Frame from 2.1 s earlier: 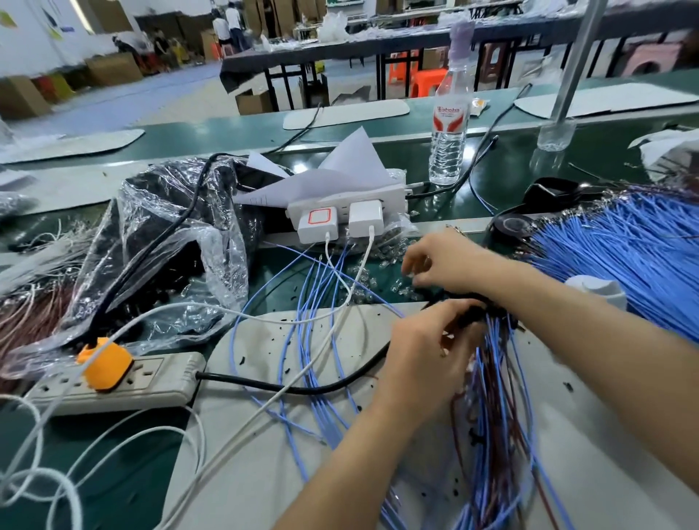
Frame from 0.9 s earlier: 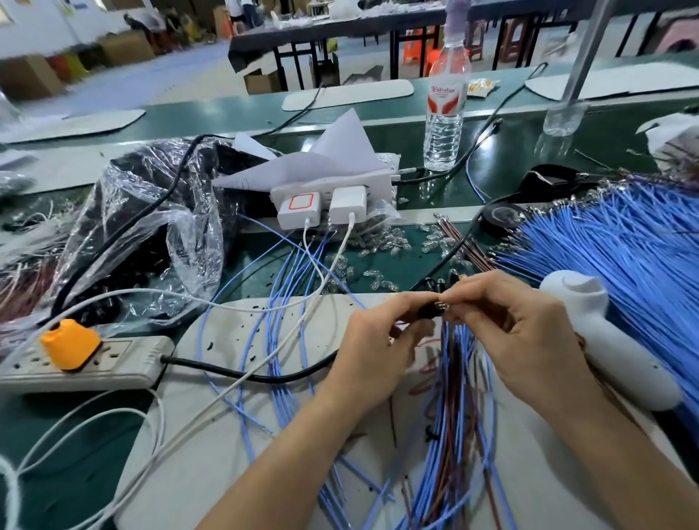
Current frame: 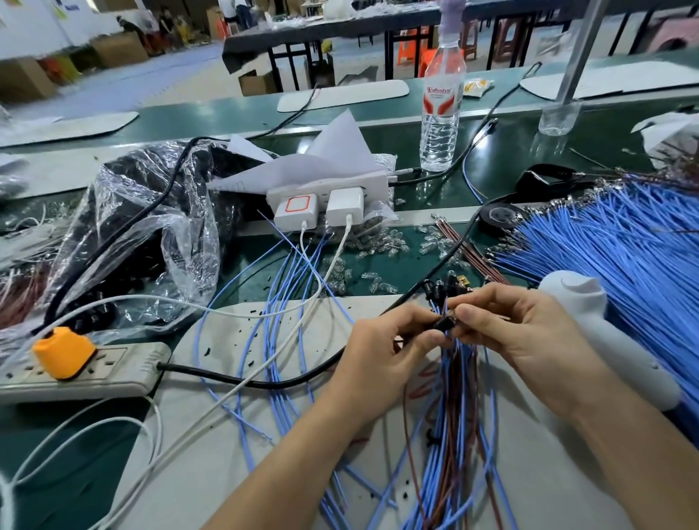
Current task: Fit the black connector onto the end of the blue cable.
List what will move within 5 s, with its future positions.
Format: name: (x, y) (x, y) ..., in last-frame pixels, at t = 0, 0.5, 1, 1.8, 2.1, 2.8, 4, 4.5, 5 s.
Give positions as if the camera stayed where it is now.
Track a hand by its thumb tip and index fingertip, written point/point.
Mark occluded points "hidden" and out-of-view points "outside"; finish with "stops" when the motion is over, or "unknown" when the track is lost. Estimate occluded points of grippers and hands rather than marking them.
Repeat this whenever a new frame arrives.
black connector with blue and brown leads: (443, 323) (440, 321) (439, 328) (423, 307) (424, 310) (445, 326) (440, 330) (452, 318) (438, 320)
small clear bulb: (452, 316) hidden hidden (456, 298) (438, 306) hidden hidden hidden hidden
left hand: (439, 329)/(442, 321) (441, 332)/(440, 325) (440, 338)/(443, 334) (416, 319)/(432, 303) (415, 322)/(433, 301) (442, 340)/(440, 328) (442, 340)/(431, 338) (446, 325)/(451, 308) (457, 323)/(458, 309)
right hand: (460, 314)/(446, 308) (455, 313)/(444, 306) (456, 319)/(441, 314) (464, 292)/(464, 296) (439, 308)/(437, 301) (460, 318)/(451, 324) (448, 330)/(450, 338) (472, 310)/(417, 305) (445, 318)/(411, 316)

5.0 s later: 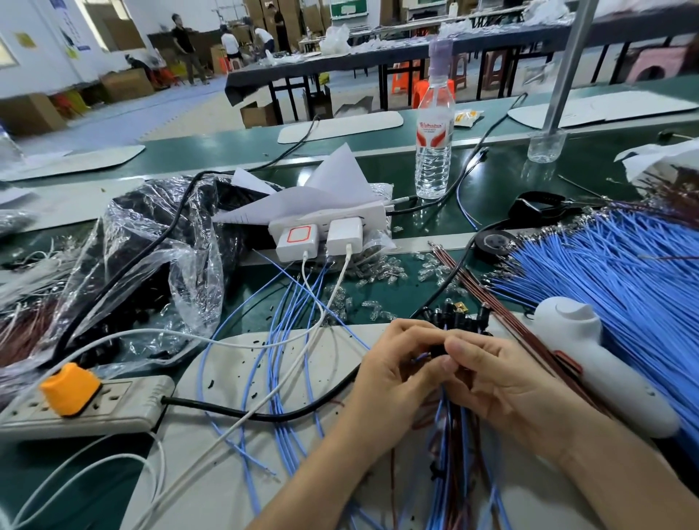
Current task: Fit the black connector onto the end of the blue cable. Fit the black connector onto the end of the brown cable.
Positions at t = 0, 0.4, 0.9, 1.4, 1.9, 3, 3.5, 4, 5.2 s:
black connector with blue and brown leads: (437, 351) (431, 346) (434, 350) (496, 300) (572, 304) hidden hidden hidden hidden
left hand: (455, 354)/(455, 339) (438, 353)/(440, 339) (433, 353)/(450, 336) (415, 340)/(434, 300) (377, 436)/(398, 444) (183, 333)/(173, 336) (180, 377)/(182, 384) (241, 276)/(237, 285) (190, 281)/(183, 299)
right hand: (443, 349)/(411, 346) (445, 345)/(440, 340) (444, 352)/(446, 362) (509, 288)/(504, 294) (565, 265)/(563, 273) (481, 322)/(469, 289) (482, 318)/(468, 291) (489, 311)/(473, 289) (479, 314)/(463, 293)

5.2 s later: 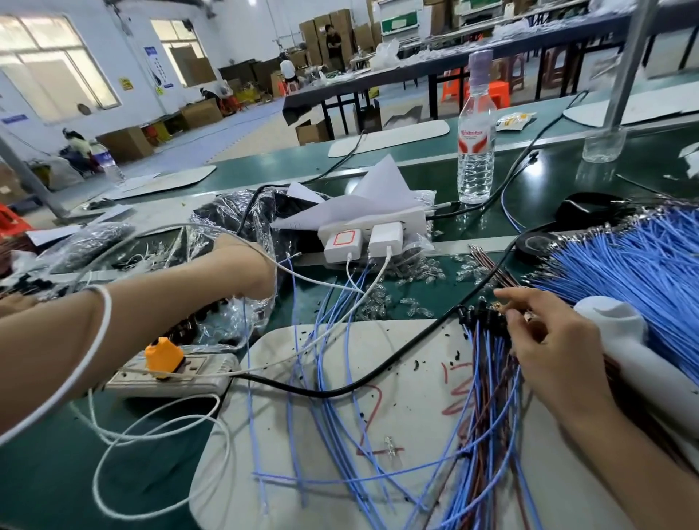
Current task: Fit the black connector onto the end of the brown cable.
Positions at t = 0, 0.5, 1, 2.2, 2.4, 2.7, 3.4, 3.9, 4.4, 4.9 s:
small black connector: hidden hidden hidden (418, 312) (430, 320) (441, 314) (449, 324) (456, 328) (461, 329) (493, 313)
left hand: (252, 277)/(246, 291) (248, 275)/(236, 292) (232, 275)/(227, 281) (415, 328)/(423, 310) (419, 327)/(444, 323) (439, 324)/(448, 308) (453, 331)/(455, 315) (455, 334)/(463, 314) (465, 336)/(452, 316) (449, 325)/(454, 307)
right hand: (510, 312)/(494, 291) (511, 312)/(495, 291) (507, 313)/(492, 294) (534, 288)/(508, 299) (531, 290)/(504, 285) (542, 287)/(512, 295) (520, 297)/(486, 304) (494, 303)/(472, 291) (478, 314)/(456, 307) (503, 312)/(497, 306)

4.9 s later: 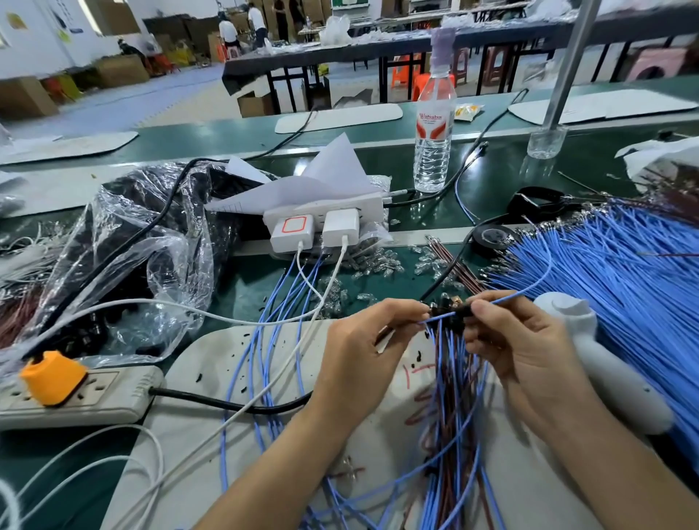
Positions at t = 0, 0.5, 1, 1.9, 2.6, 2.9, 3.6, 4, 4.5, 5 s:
small black connector: (463, 311) (502, 285) (506, 293) (431, 332) (438, 332) (442, 334) (439, 330) (442, 334) (433, 326) (403, 312)
blue cable: (522, 291) (406, 276) (385, 306) (329, 306) (332, 298) (334, 295) (328, 296) (332, 297) (322, 293) (307, 286)
left hand: (415, 324)/(422, 304) (275, 284)/(294, 280) (312, 277)/(302, 248) (422, 333)/(428, 323) (420, 331)/(431, 325) (422, 333)/(434, 325) (430, 333)/(429, 326) (429, 333)/(429, 328) (432, 338)/(437, 295) (416, 319)/(422, 295)
right hand: (474, 310)/(468, 304) (512, 285)/(524, 280) (518, 283)/(515, 277) (420, 339)/(416, 312) (425, 339)/(429, 321) (432, 340)/(435, 325) (426, 341)/(433, 325) (429, 341)/(441, 328) (425, 331)/(436, 323) (499, 339)/(510, 345)

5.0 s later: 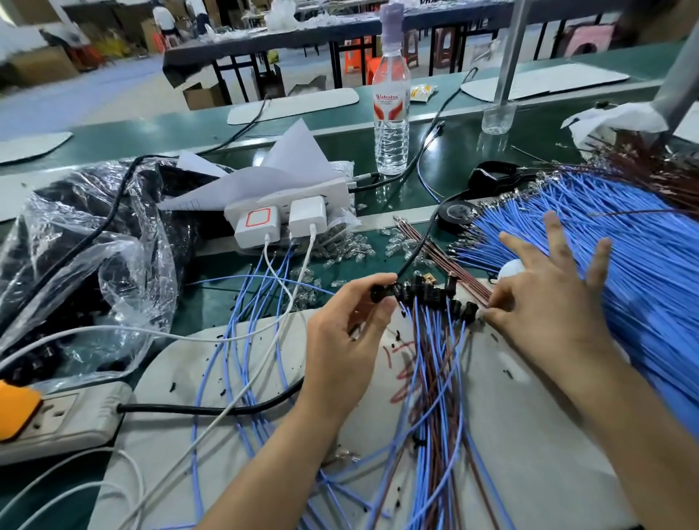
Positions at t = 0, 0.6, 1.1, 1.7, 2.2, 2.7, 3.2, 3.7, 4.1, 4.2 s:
small black connector: (379, 293) (383, 294) (308, 270) (427, 324) (419, 313) stops
blue cable: (278, 278) (279, 280) (242, 275) (303, 291) (301, 285) (293, 285) stops
brown cable: hidden (511, 291) (444, 296) (491, 162) (495, 202) (508, 195) (498, 198) (495, 211) (511, 232) (513, 233)
left hand: (393, 299)/(396, 274) (396, 300)/(399, 273) (326, 270)/(333, 258) (429, 330)/(435, 309) (422, 322)/(426, 301) (421, 318)/(427, 293) (421, 318)/(426, 286) (420, 324)/(425, 293) stops
right hand: (472, 310)/(483, 314) (490, 259)/(497, 269) (425, 295)/(429, 286) (514, 239)/(496, 244) (477, 258)/(454, 280) (482, 255)/(459, 269) (469, 259)/(444, 267) (448, 275)/(432, 266) (453, 271)/(430, 274) (454, 270)/(432, 276)

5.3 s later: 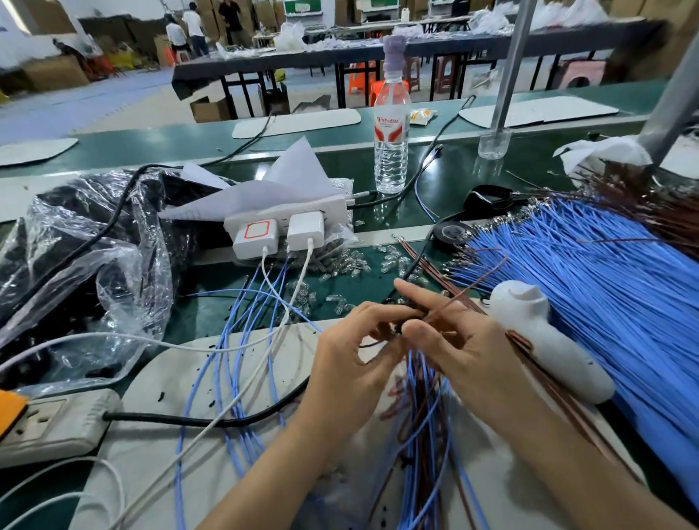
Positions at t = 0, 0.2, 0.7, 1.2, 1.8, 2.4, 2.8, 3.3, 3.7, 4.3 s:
small black connector: (402, 326) (378, 304) (298, 287) (380, 311) (410, 331) (411, 334) (405, 333) (408, 334) (408, 336) (410, 340)
brown cable: (481, 279) (374, 245) (360, 396) (388, 390) (399, 418) (400, 420) (397, 418) (397, 422) (395, 424) (394, 428)
left hand: (412, 334)/(418, 314) (396, 320)/(383, 299) (301, 285)/(310, 267) (381, 322)/(389, 292) (415, 339)/(423, 311) (414, 339)/(423, 313) (406, 339)/(415, 316) (414, 340)/(418, 318) (414, 341)/(416, 318) (415, 346)/(416, 324)
right hand: (400, 324)/(388, 282) (396, 341)/(396, 341) (401, 486)/(406, 496) (386, 418)/(396, 422) (403, 350)/(402, 347) (409, 349)/(394, 340) (405, 350)/(392, 340) (405, 353)/(406, 345) (404, 351)/(395, 340) (403, 348)/(399, 345)

